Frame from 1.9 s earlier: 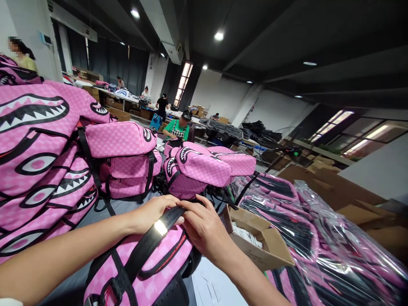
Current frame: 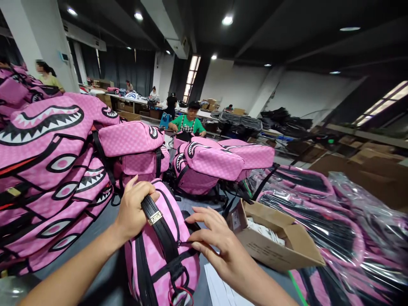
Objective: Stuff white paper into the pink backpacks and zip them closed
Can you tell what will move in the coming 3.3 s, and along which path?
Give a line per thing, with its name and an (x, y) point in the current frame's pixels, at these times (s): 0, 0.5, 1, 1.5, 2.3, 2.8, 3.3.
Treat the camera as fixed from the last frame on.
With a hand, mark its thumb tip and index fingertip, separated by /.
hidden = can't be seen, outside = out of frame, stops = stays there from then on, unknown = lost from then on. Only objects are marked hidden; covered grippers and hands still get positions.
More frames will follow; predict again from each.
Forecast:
pink shark-mouth backpack: (162, 248) (166, 229) (163, 225) (167, 224) (173, 232) (180, 239) (184, 239)
left hand: (154, 195)/(153, 201) (156, 229)/(167, 223) (159, 222)/(167, 220) (156, 217)/(166, 215) (166, 216)/(170, 217) (171, 212)/(172, 215) (176, 217)/(179, 213)
right hand: (192, 240)/(187, 245) (190, 248)/(191, 252) (179, 258)/(179, 257) (186, 241)/(182, 250) (190, 244)/(184, 251) (195, 243)/(190, 240) (201, 244)/(199, 226)

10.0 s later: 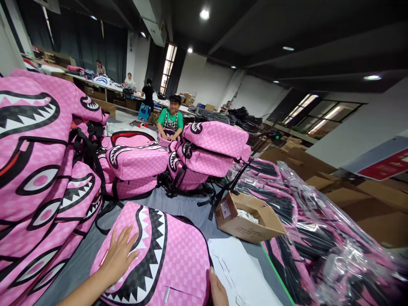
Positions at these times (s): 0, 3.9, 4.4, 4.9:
pink shark-mouth backpack: (156, 258) (156, 255) (163, 261) (168, 268)
white paper sheet: hidden hidden (250, 293) outside
left hand: (137, 251)/(139, 235) (159, 240)/(160, 238) (157, 244)/(160, 238) (161, 248)/(153, 246)
right hand: (208, 266)/(204, 274) (184, 247)/(179, 250) outside/(269, 304) (268, 286)/(269, 285)

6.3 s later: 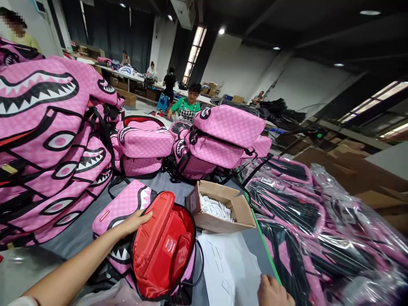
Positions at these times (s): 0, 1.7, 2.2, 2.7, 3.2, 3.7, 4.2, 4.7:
pink shark-mouth backpack: (147, 238) (157, 244) (151, 238) (146, 233) (137, 222) (136, 216) (136, 219) (143, 216)
white paper sheet: (239, 272) hidden (240, 277) (240, 292) (191, 263) (188, 261) (190, 256) (191, 252)
left hand: (154, 213)/(157, 215) (159, 219)/(157, 218) (156, 216)/(156, 216) (152, 213)/(156, 213) (146, 207)/(152, 212) (142, 204)/(149, 210) (143, 204)/(149, 210) (146, 204)/(151, 208)

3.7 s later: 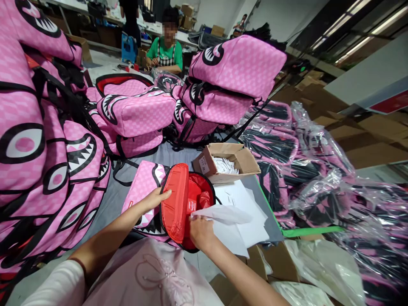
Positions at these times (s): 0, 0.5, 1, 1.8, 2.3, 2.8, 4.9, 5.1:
white paper sheet: (222, 220) (221, 215) (221, 211) (211, 196) (212, 207) (211, 210) (205, 201) (204, 201)
left hand: (173, 192)/(176, 192) (174, 192)/(176, 192) (175, 191)/(176, 190) (174, 191)/(171, 184) (204, 192)/(200, 189) (192, 213)/(189, 204) (168, 200)/(164, 183) (168, 200)/(161, 184)

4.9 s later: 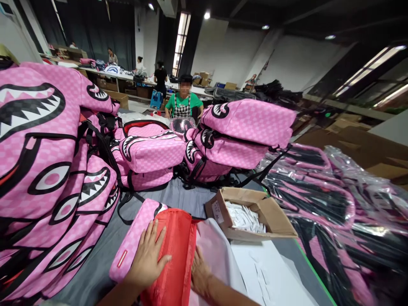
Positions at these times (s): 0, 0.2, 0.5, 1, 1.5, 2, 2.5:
pink shark-mouth backpack: (169, 258) (171, 249) (169, 250) (170, 260) (170, 262) (168, 251) (168, 247)
white paper sheet: (217, 259) (215, 259) (211, 258) (213, 271) (207, 265) (205, 269) (204, 251)
left hand: (167, 248)/(165, 225) (167, 248)/(162, 225) (167, 249)/(163, 224) (165, 248)/(163, 225) (171, 246)/(175, 241) (187, 268)/(192, 253) (190, 261)/(191, 248)

